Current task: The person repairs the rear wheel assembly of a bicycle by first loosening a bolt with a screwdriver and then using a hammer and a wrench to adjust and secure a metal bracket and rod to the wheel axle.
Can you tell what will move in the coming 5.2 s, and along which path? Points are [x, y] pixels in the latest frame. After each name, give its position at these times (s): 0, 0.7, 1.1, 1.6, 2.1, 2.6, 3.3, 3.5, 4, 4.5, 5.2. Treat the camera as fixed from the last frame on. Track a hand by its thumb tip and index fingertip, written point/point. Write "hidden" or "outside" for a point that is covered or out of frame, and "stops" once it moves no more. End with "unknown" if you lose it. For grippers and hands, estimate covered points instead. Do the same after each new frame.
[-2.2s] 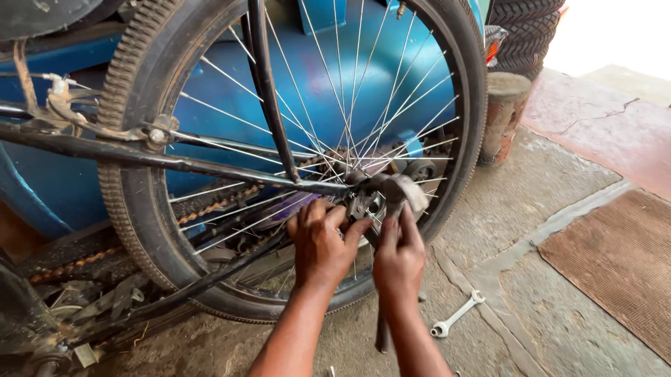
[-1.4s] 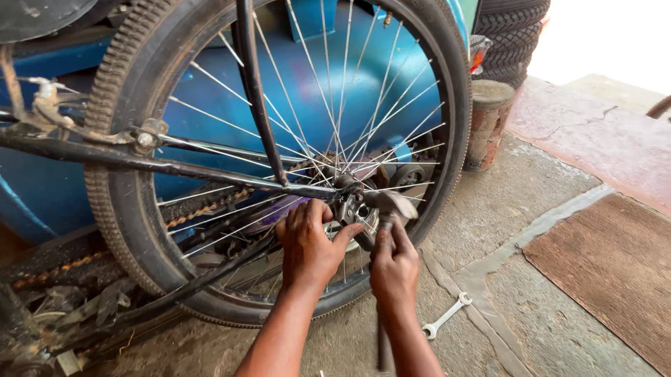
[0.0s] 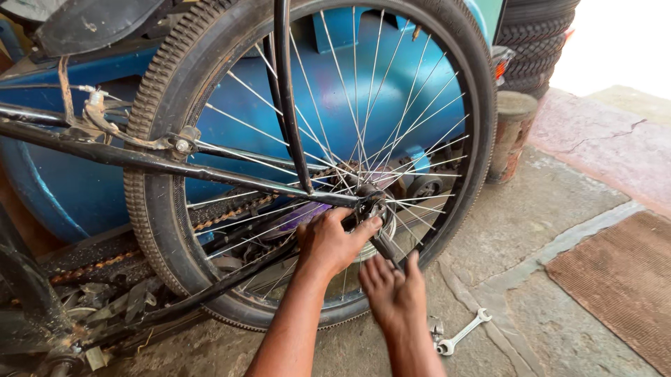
metal hammer: [434, 333] [434, 333] [434, 333] [434, 333] [434, 333] [434, 333] [434, 333] [434, 333] [408, 343] [438, 307] [389, 247]
black kickstand with bracket: [390, 252] [445, 182] [396, 204] [391, 201] [426, 129] [412, 133] [450, 177] [446, 173] stops
left hand: [379, 222]/[353, 213] [388, 220]/[353, 201] [380, 218]/[347, 218] [374, 209]/[352, 216] [373, 209]/[332, 203] [380, 208]/[353, 217] [379, 213]/[351, 216] [387, 223]/[347, 207] [379, 218]/[347, 211] [392, 220]/[338, 211] [386, 215]/[347, 222]
right hand: [416, 257]/[383, 259] [433, 165]/[434, 172] [413, 149]/[419, 147] [418, 143]/[424, 148] [411, 144]/[404, 130] [400, 140]/[391, 138] [447, 196]/[426, 203] [431, 298]/[448, 317] [407, 336]/[423, 327] [441, 298]/[436, 302] [399, 243]/[412, 217]

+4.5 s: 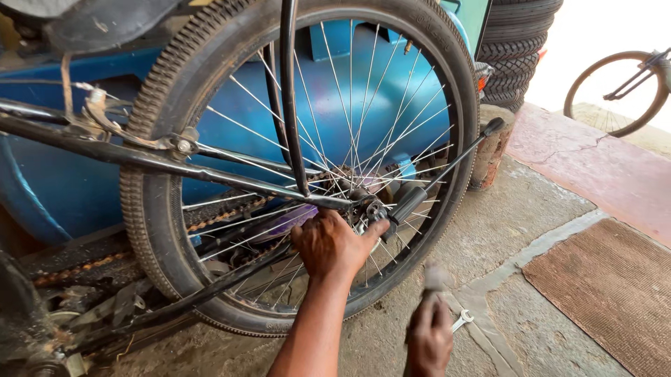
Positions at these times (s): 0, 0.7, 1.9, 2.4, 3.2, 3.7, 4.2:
metal hammer: [428, 309] [387, 248] [387, 249] [415, 248] [361, 208] [369, 222] [356, 209]
black kickstand with bracket: [434, 181] [437, 180] [449, 190] [458, 199] [449, 207] [454, 197] [457, 204]
left hand: [384, 226]/[331, 217] [378, 221]/[339, 227] [373, 221]/[339, 230] [372, 221]/[338, 226] [364, 215]/[334, 216] [368, 214]/[331, 211] [369, 218]/[334, 221]
right hand: [427, 303]/[423, 307] [390, 248]/[402, 223] [390, 247]/[406, 225] [411, 263]/[428, 243] [386, 244]/[402, 226] [387, 248]/[405, 228] [374, 240]/[391, 220]

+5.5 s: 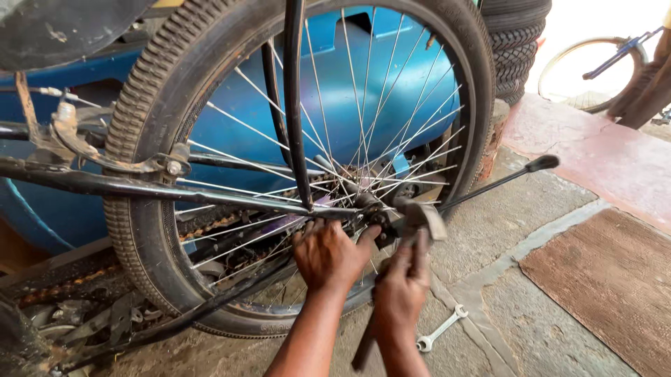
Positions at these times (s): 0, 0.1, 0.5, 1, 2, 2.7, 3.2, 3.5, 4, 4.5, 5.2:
metal hammer: [398, 267] [426, 271] [392, 271] [391, 274] [392, 273] [417, 269] [419, 266] [417, 270] [398, 271] [480, 333] [474, 343]
black kickstand with bracket: [461, 199] [463, 206] [462, 199] [461, 200] [464, 206] [454, 203] [459, 197] [452, 198] [454, 202] [438, 198] [437, 197]
small axle nut: [421, 346] [421, 346] [421, 346] [421, 346] [421, 346] [421, 346] [421, 346] [421, 346] [421, 346] [421, 346] [399, 364]
left hand: [377, 228]/[338, 225] [374, 227]/[339, 222] [375, 228]/[338, 224] [378, 226]/[343, 225] [380, 227]/[343, 231] [375, 223]/[340, 224] [375, 221]/[338, 222] [376, 221]/[342, 219] [379, 222]/[339, 224] [381, 225]/[339, 226] [372, 251]/[332, 203]
right hand: [401, 252]/[412, 229] [423, 258]/[456, 239] [393, 253]/[406, 235] [396, 251]/[412, 232] [396, 249]/[412, 233] [421, 253]/[448, 234] [423, 248]/[452, 225] [425, 250]/[432, 233] [395, 247]/[414, 227] [471, 331]/[485, 325] [406, 362]/[404, 351]

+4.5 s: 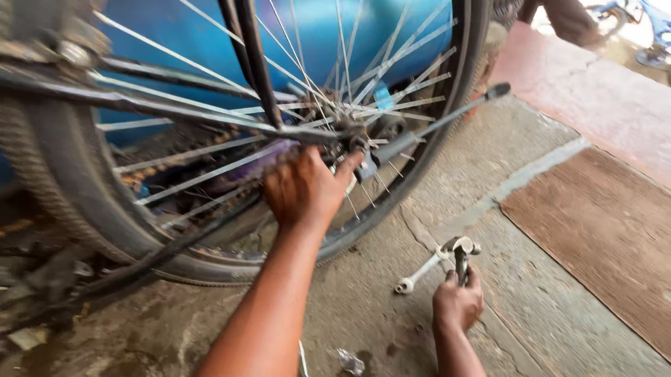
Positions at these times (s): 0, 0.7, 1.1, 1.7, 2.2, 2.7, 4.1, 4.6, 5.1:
small axle nut: [401, 288] [373, 308] hidden hidden hidden [340, 127] [358, 122] [358, 124] [360, 132]
left hand: [362, 158]/[315, 161] [352, 187]/[306, 133] [343, 188]/[304, 133] [338, 195]/[306, 138] [339, 205]/[308, 139] [347, 214]/[308, 142] [344, 228]/[311, 144] stops
right hand: [451, 274]/[466, 268] [385, 304]/[383, 294] [417, 318]/[416, 308] [403, 330]/[411, 333] [401, 177]/[410, 168] [365, 149]/[371, 135] [363, 138]/[370, 131] [363, 136]/[371, 135] [347, 149]/[375, 150]

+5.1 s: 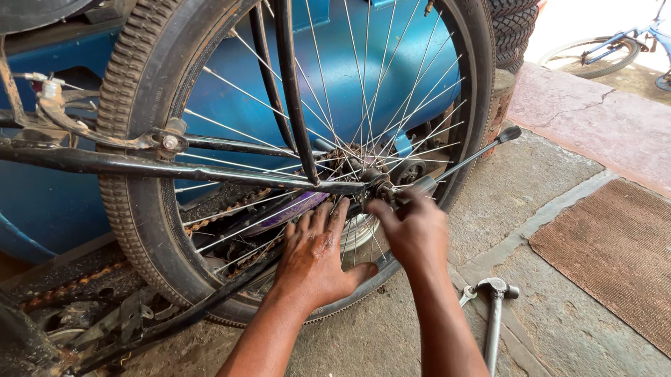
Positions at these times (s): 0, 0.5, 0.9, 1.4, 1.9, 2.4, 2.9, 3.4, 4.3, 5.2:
silver open-ended wrench: [464, 298] [464, 298] [464, 298] [464, 298] [464, 298] [464, 298] [464, 298] [457, 298] [406, 165] [416, 178]
small axle nut: [386, 192] [385, 191] [386, 193] [385, 189] [382, 186] [379, 182] stops
left hand: [373, 273]/[339, 198] [375, 271]/[339, 198] [375, 271]/[341, 198] [377, 271]/[340, 197] [354, 233]/[330, 201] [356, 229]/[320, 199] [357, 225]/[325, 197] [362, 230]/[324, 197] [359, 227]/[326, 191] [357, 226]/[323, 194]
right hand: [373, 202]/[397, 200] [391, 183]/[400, 198] [373, 200]/[395, 205] [380, 196]/[400, 199] [370, 200]/[392, 204] [370, 179]/[384, 198] [393, 304]/[396, 293] [426, 325]/[447, 298] [404, 145]/[402, 156] [424, 160]/[433, 169]

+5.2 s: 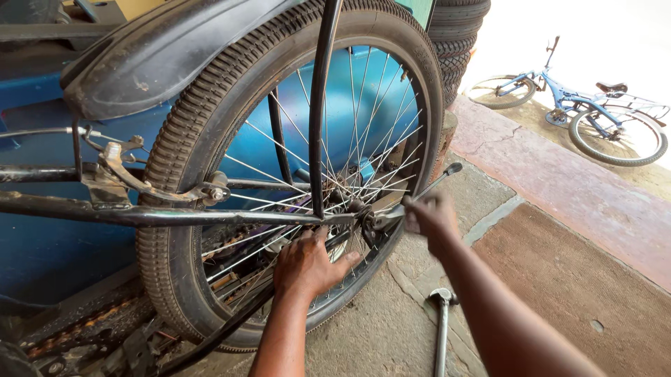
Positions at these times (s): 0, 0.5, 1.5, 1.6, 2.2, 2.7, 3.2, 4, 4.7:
silver open-ended wrench: [396, 213] [379, 219] [391, 196] [393, 203] [377, 222] [404, 221] [364, 230] [395, 209] [378, 224]
left hand: [357, 256]/[321, 227] [340, 253]/[324, 231] [341, 253]/[325, 231] stops
right hand: [403, 198]/[408, 205] [381, 217]/[378, 212] [411, 153]/[402, 177] [411, 157]/[409, 175] [367, 225]/[379, 224] [397, 183]/[403, 195] [355, 251]/[361, 245] [411, 188]/[428, 187] [376, 221]/[381, 224]

